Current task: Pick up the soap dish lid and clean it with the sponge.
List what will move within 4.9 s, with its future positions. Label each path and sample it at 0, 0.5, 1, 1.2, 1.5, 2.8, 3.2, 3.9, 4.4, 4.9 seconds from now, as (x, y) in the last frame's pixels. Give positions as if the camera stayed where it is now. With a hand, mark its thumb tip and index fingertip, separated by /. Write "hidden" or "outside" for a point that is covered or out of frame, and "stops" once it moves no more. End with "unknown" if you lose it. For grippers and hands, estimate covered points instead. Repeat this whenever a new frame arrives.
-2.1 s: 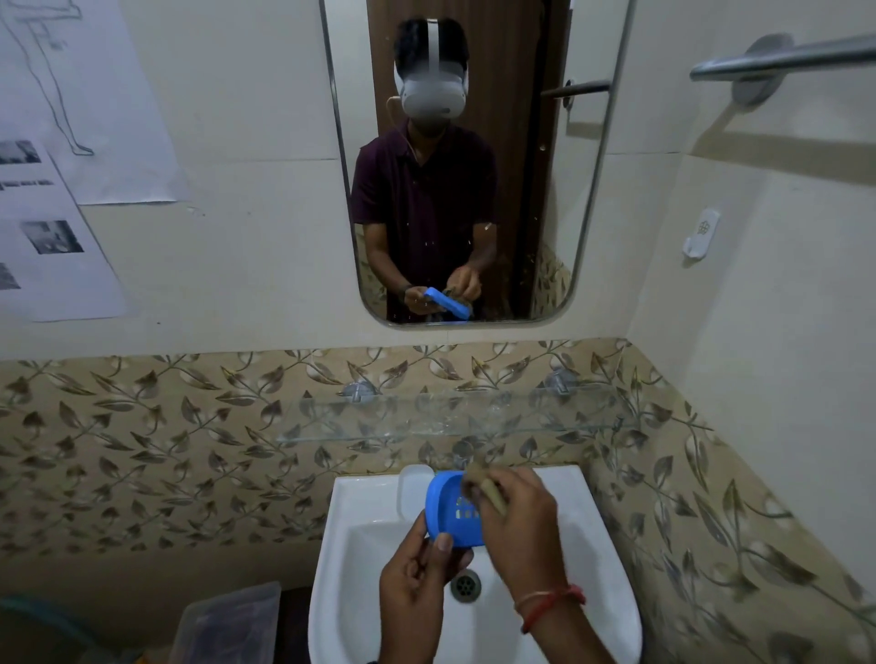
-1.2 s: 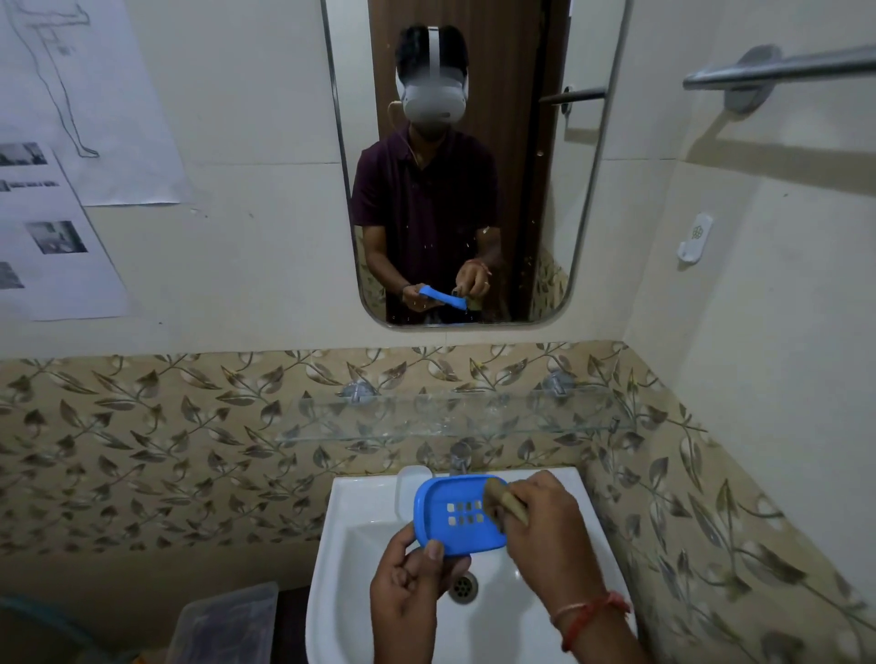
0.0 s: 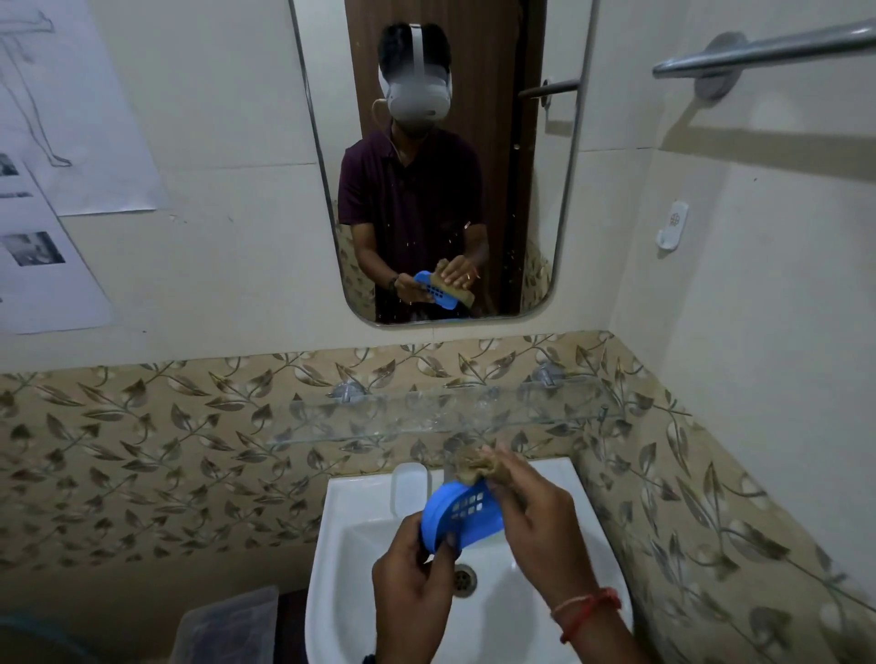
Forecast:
blue slotted soap dish base: (461, 515) (458, 513) (457, 517) (454, 508) (467, 537) (394, 514) (422, 507) (426, 528) (415, 522) (428, 522)
olive-brown sponge pad: (478, 467) (482, 464) (494, 466) (504, 514) (501, 484) (448, 579) (477, 533) (484, 513) (461, 513) (442, 511)
left hand: (451, 540)/(447, 514) (446, 548)/(448, 512) (447, 549)/(440, 520) (450, 536)/(424, 510) (479, 536)/(467, 533) (345, 504)/(376, 506) (373, 509)/(350, 473) (454, 588)/(406, 481) (437, 538)/(405, 513) (435, 507)/(466, 511)
right hand: (493, 480)/(483, 440) (498, 474)/(485, 431) (505, 475)/(494, 448) (507, 478)/(494, 467) (495, 484)/(481, 473) (448, 579)/(440, 541) (472, 514)/(469, 489) (472, 494)/(457, 484) (461, 525)/(460, 481) (440, 547)/(422, 493)

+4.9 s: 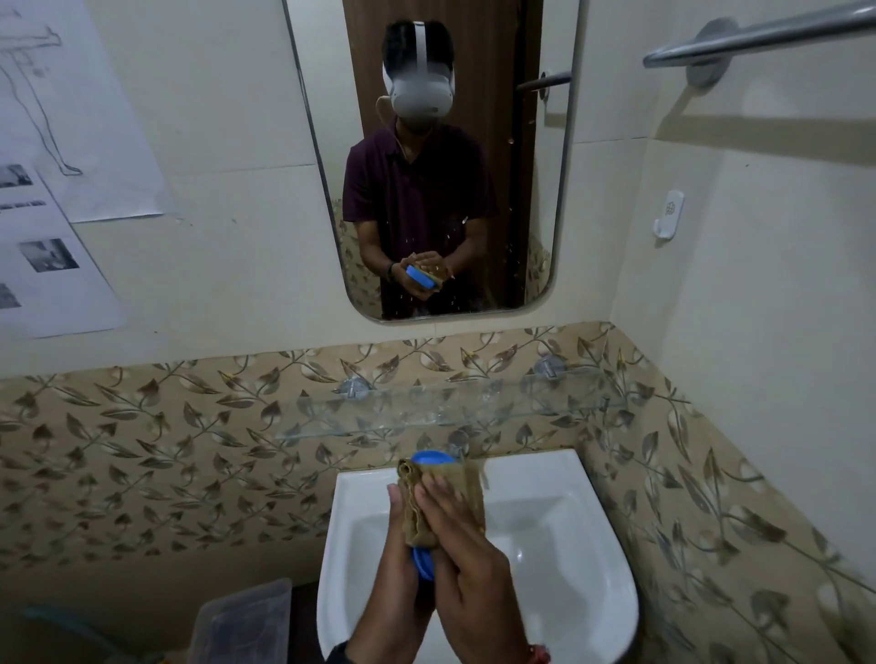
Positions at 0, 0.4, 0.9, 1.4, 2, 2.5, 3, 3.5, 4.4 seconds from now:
blue slotted soap dish base: (430, 509) (418, 500) (420, 497) (422, 533) (417, 511) (412, 506) (434, 512) (408, 485) (402, 503)
olive-brown sponge pad: (442, 498) (439, 516) (420, 546) (412, 478) (431, 522) (431, 514) (454, 469) (418, 558) (442, 537)
left hand: (435, 494)/(467, 499) (385, 490)/(448, 492) (387, 491)/(454, 493) (368, 501)/(416, 459) (393, 490)/(451, 485) (378, 482)/(438, 479) (405, 482)/(452, 475) (382, 487)/(442, 492) (367, 493)/(429, 483)
right hand: (440, 533)/(423, 481) (435, 552)/(404, 514) (420, 551)/(400, 532) (431, 488)/(404, 485) (454, 521)/(427, 513) (447, 530)/(427, 519) (459, 466)/(441, 458) (424, 555)/(400, 536) (455, 546)/(427, 520)

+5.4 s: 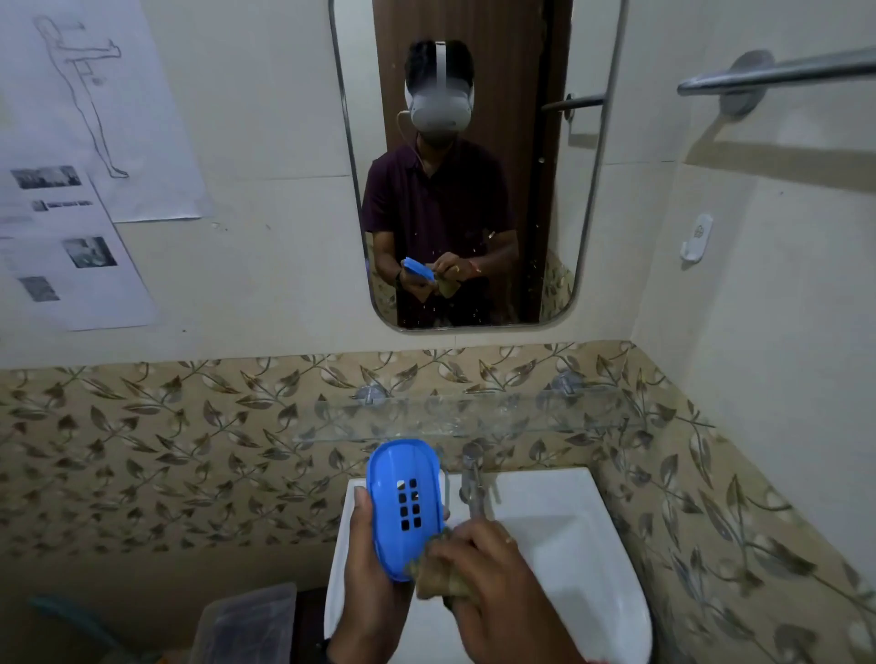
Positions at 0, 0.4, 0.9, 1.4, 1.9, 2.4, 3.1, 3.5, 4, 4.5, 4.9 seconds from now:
blue slotted soap dish base: (407, 508) (434, 523) (440, 531) (435, 533) (436, 536) (440, 526) (410, 511) (412, 510) (430, 527) (432, 529) (423, 537)
olive-brown sponge pad: (438, 574) (433, 532) (439, 525) (435, 527) (443, 509) (440, 515) (441, 531) (417, 586) (454, 505) (440, 598) (507, 596)
left hand: (369, 492)/(434, 489) (414, 507)/(463, 510) (440, 513)/(473, 507) (422, 521)/(460, 522) (440, 512)/(473, 505) (424, 505)/(470, 502) (376, 496)/(435, 486) (388, 499)/(447, 503) (398, 500)/(451, 493) (407, 516)/(457, 534) (393, 518)/(434, 516)
right hand: (451, 577)/(424, 555) (449, 543)/(419, 524) (456, 535)/(428, 505) (451, 542)/(417, 512) (456, 525)/(428, 494) (454, 527)/(428, 494) (449, 545)/(430, 524) (426, 589)/(400, 557) (464, 510)/(440, 486) (429, 604)/(423, 583) (509, 565)/(505, 553)

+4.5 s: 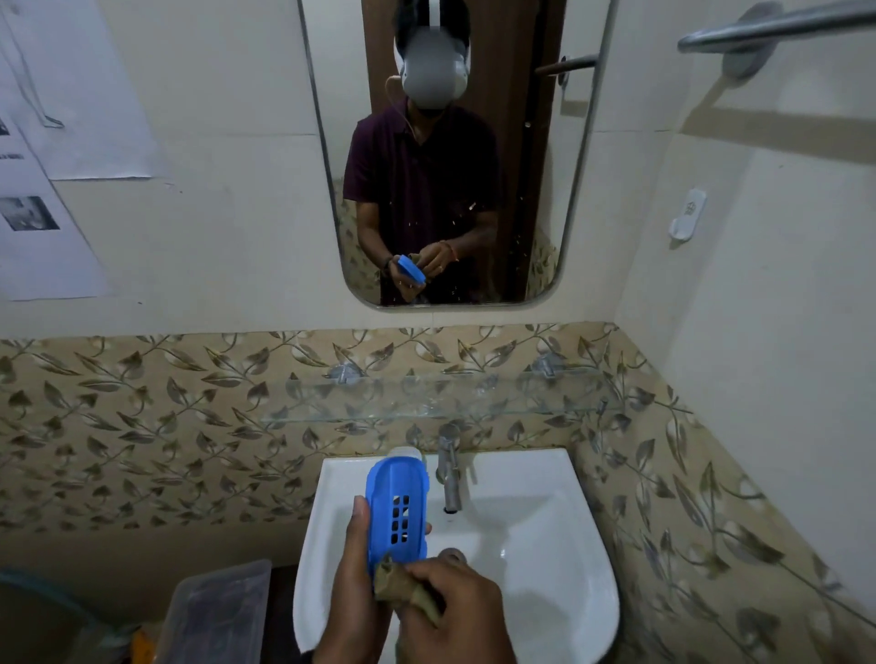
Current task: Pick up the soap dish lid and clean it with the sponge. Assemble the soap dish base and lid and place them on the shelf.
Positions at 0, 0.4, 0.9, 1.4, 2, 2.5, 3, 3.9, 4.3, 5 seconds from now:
blue slotted soap dish base: (398, 516) (390, 524) (370, 537) (351, 548) (316, 551) (331, 559) (383, 551) (408, 539) (411, 546) (389, 564)
white soap dish lid: (405, 453) (405, 453) (405, 453) (405, 453) (405, 453) (416, 532) (420, 579) (429, 563) (432, 574) (416, 552)
olive-brown sponge pad: (404, 586) (475, 580) (508, 510) (528, 468) stops
left hand: (371, 503)/(426, 519) (360, 503)/(404, 500) unknown
right hand: (388, 597)/(383, 575) (478, 552)/(474, 539) unknown

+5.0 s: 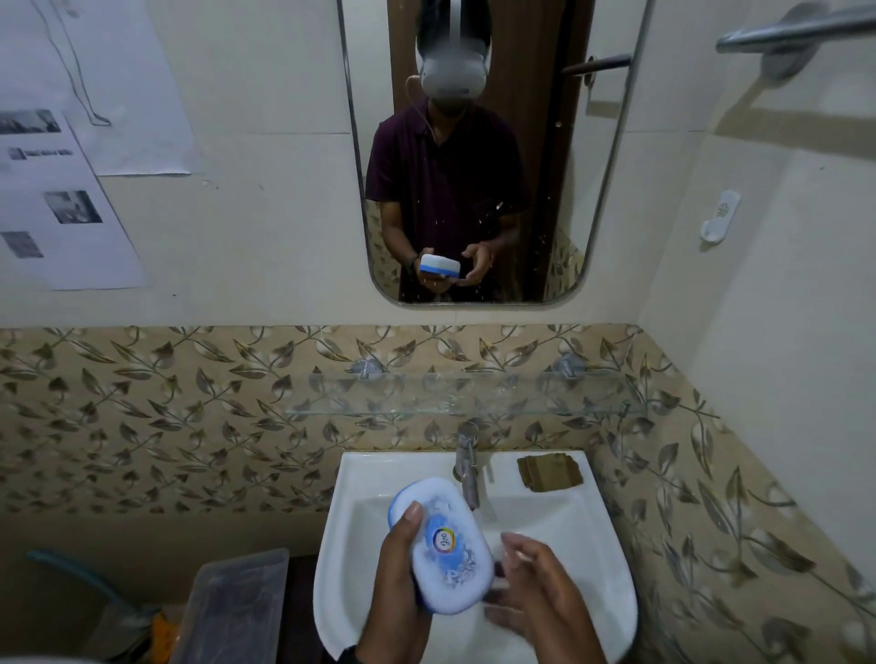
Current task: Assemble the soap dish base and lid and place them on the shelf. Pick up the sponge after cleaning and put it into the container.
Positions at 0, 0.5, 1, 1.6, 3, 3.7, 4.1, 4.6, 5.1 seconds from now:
blue slotted soap dish base: (413, 555) (452, 511) (485, 474) (463, 393) (467, 393) (467, 393) (467, 393) hidden hidden
white soap dish lid: (442, 544) (474, 594) (486, 441) (464, 369) (466, 373) (466, 373) (466, 373) hidden hidden
olive-brown sponge pad: (549, 471) (549, 471) (549, 471) hidden (551, 473) (448, 575) (265, 595) (218, 576) (230, 579)
left hand: (428, 517)/(459, 507) (503, 556)/(491, 552) (458, 448)/(450, 430) (441, 361)/(436, 367) (535, 478)/(551, 458) (417, 596)/(415, 560) (245, 616)/(235, 598) (194, 574)/(202, 576) (217, 586)/(220, 583)
right hand: (498, 562)/(494, 547) (501, 561)/(505, 534) (521, 450)/(526, 436) (492, 358)/(493, 373) (577, 558)/(578, 559) (449, 580)/(447, 562) (269, 588)/(271, 573) (229, 570)/(233, 571) (237, 573)/(243, 564)

